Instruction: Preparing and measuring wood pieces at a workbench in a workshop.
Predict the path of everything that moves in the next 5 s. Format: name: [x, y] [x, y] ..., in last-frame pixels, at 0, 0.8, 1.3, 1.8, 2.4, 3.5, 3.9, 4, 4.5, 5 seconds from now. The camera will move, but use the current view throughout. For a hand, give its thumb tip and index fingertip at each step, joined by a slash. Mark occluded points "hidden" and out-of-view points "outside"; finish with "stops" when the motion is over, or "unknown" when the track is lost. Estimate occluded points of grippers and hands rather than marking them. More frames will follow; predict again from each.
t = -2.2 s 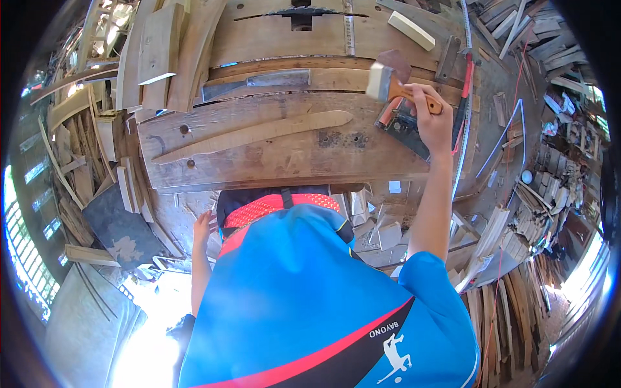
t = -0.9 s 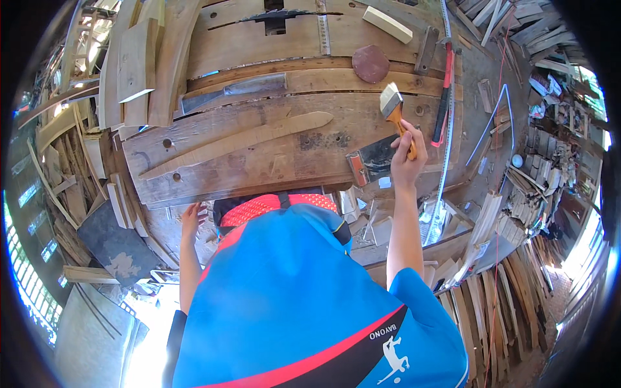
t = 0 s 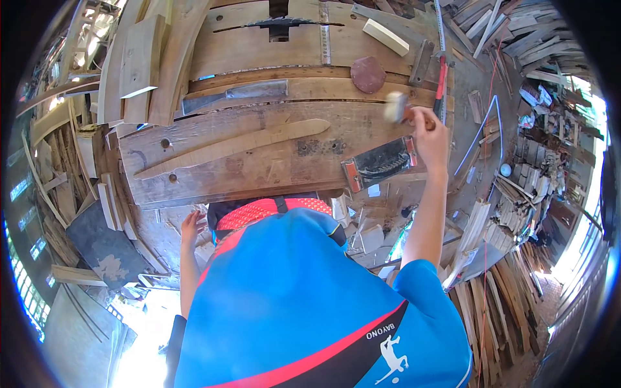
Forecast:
paintbrush with orange handle: [406, 113] [368, 106] [329, 86] [314, 71] [349, 62] [187, 125] [181, 132] [182, 154] [272, 106] [424, 95]
large metal chisel: [236, 94] [236, 94] [236, 94] [228, 97] [262, 44] [268, 45] stops
left hand: [196, 210]/[200, 210] [197, 213]/[200, 211] [200, 216]/[204, 216] [201, 215]/[205, 214] [208, 224]/[211, 222] [130, 189]/[129, 185] [146, 176]/[144, 169] [145, 177]/[142, 171] [150, 184]/[149, 173] [143, 199]/[145, 192]
right hand: [417, 114]/[413, 113] [387, 96]/[378, 99] [350, 69]/[341, 77] [265, 94]/[269, 80] [299, 40]/[302, 36] [213, 101]/[216, 102] [213, 122]/[215, 118] [217, 131]/[217, 128] [313, 97]/[306, 96] [428, 103]/[420, 101]

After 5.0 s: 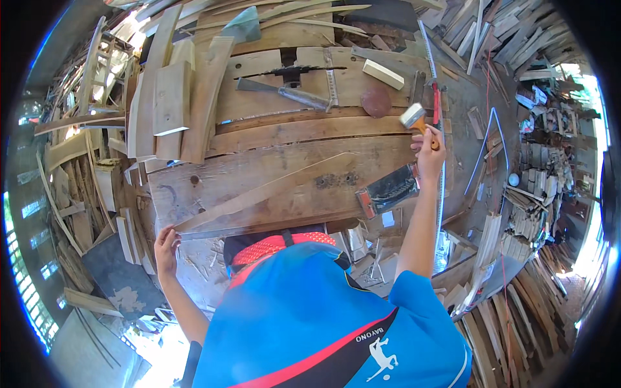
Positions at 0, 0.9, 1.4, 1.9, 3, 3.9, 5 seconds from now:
paintbrush with orange handle: [419, 123] [388, 96] [354, 137] [246, 194] [320, 154] [299, 156] [299, 156]
wooden sword with rounded tip: [262, 192] [278, 192] [276, 193] [259, 193] [254, 193] [258, 196] [241, 201]
left hand: [172, 231]/[173, 225] [192, 234]/[193, 230] [188, 235]/[191, 231] [176, 226]/[180, 222] [176, 233]/[173, 227] [180, 237]/[179, 232] [175, 248]/[177, 241]
right hand: [424, 129]/[418, 129] [398, 84]/[393, 91] [362, 125]/[361, 130] [264, 191]/[256, 185] [313, 162]/[331, 136] [240, 231]/[231, 207] [221, 233]/[208, 221]

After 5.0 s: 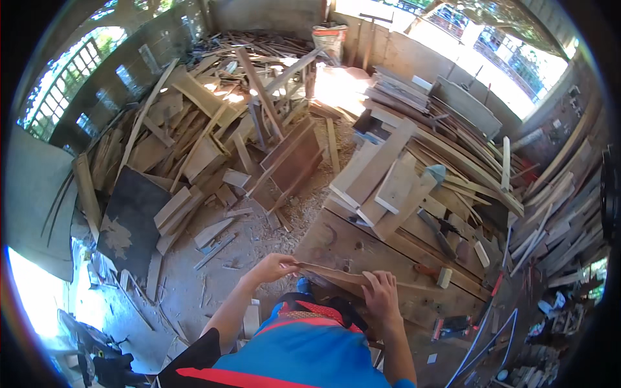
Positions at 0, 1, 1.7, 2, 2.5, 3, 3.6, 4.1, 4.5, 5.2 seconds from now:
wooden sword with rounded tip: [354, 278] [398, 229] [352, 162] [400, 178] [365, 220] [286, 200] [302, 208] [321, 248] [332, 261] [328, 265]
left hand: [298, 270]/[298, 267] [365, 238]/[375, 246] [373, 236]/[363, 222] [331, 228]/[325, 208] [252, 233]/[254, 223] [229, 236]/[232, 228] [230, 244]/[235, 240] [244, 239]/[249, 235] [255, 237]/[259, 236] [280, 252]/[280, 255]
right hand: [364, 288]/[367, 274] [398, 243]/[390, 230] [355, 250]/[359, 249] [359, 256]/[369, 273] [363, 285]/[375, 294] [294, 242]/[309, 249] [306, 249]/[321, 255] [369, 281]/[377, 286] [380, 302]/[387, 302] [385, 299]/[393, 292]

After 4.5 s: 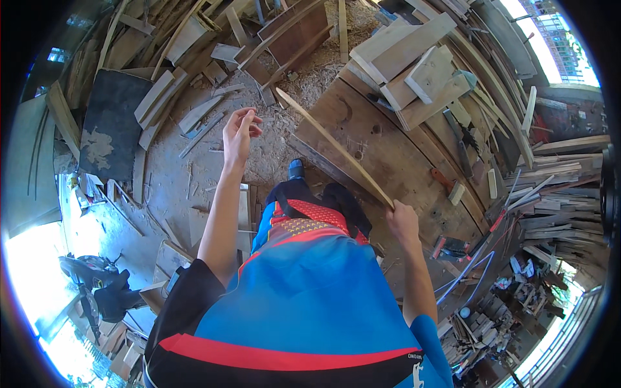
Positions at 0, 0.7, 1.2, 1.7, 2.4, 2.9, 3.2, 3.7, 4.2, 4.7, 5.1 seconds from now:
wooden sword with rounded tip: [340, 148] [351, 155] [457, 179] [491, 198] [484, 187] [527, 158] [538, 190] [530, 227] [538, 199] [442, 179] [492, 179]
left hand: [250, 111]/[255, 110] [279, 131]/[279, 135] [306, 100]/[310, 111] [336, 117]/[336, 125] [296, 196]/[313, 200] [313, 165]/[313, 168] [294, 161]/[296, 162] [276, 142]/[280, 142] [272, 139]/[275, 139] [288, 136]/[291, 137] [333, 125]/[323, 114]
right hand: [389, 207]/[396, 209] [397, 206]/[408, 201] [413, 214]/[426, 207] [429, 205]/[437, 195] [432, 188]/[432, 192] [448, 183]/[453, 202] [452, 175]/[453, 196] [500, 198]/[489, 214] [466, 199]/[462, 216] [411, 217]/[413, 226] [425, 210]/[420, 222]

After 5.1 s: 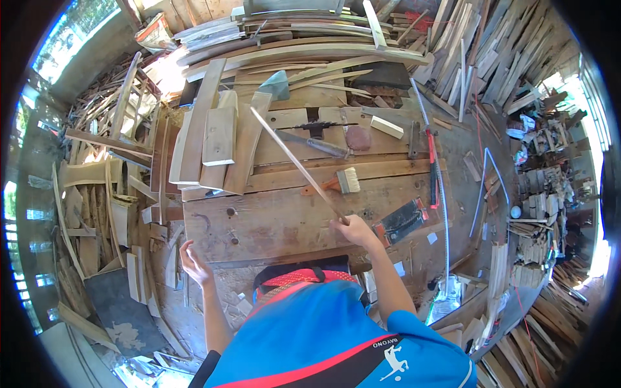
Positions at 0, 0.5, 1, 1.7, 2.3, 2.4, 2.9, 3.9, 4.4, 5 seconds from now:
wooden sword with rounded tip: [303, 170] [336, 119] [310, 48] [318, 53] stops
teal sandpaper piece: [275, 85] [275, 85] [275, 85] [274, 93] [303, 27] [303, 36] stops
slim wooden sword with pointed tip: [328, 78] [328, 78] [328, 78] [328, 78] [328, 78] [328, 78] [329, 78] [411, 53] [352, 131] [234, 191]
left hand: [189, 246]/[186, 241] [254, 196]/[248, 203] [266, 202]/[260, 205] [271, 203]/[261, 204] [272, 202]/[263, 203] [268, 204]/[260, 206] [269, 202]/[261, 204] [268, 197]/[262, 201] [296, 180]/[296, 177] [207, 183]/[219, 176]
right hand: [331, 224]/[340, 234] [371, 160]/[376, 161] [347, 72]/[350, 70] [288, 85]/[285, 71] [303, 38]/[311, 36] [299, 73]/[303, 72] [305, 89]/[302, 81] [409, 55]/[401, 50] [390, 200]/[373, 175] [332, 178]/[317, 196]

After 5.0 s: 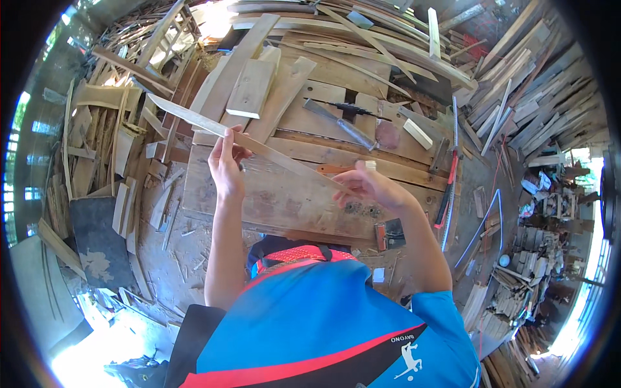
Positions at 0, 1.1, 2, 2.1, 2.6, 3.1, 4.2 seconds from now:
slim wooden sword with pointed tip: [254, 145] [125, 183] [174, 169] [215, 150] [375, 110] [376, 39] [352, 56]
left hand: [226, 130]/[240, 127] [171, 169]/[183, 166] [195, 167]/[206, 163] [216, 170]/[224, 162] [289, 173]/[283, 161] [290, 176]/[275, 156] [288, 175]/[274, 157]
right hand: [357, 164]/[335, 178] [241, 221]/[251, 227] [269, 208]/[279, 203] [289, 211]/[299, 210] [380, 181]/[381, 184] [370, 79]/[369, 79] [388, 89]/[388, 86]

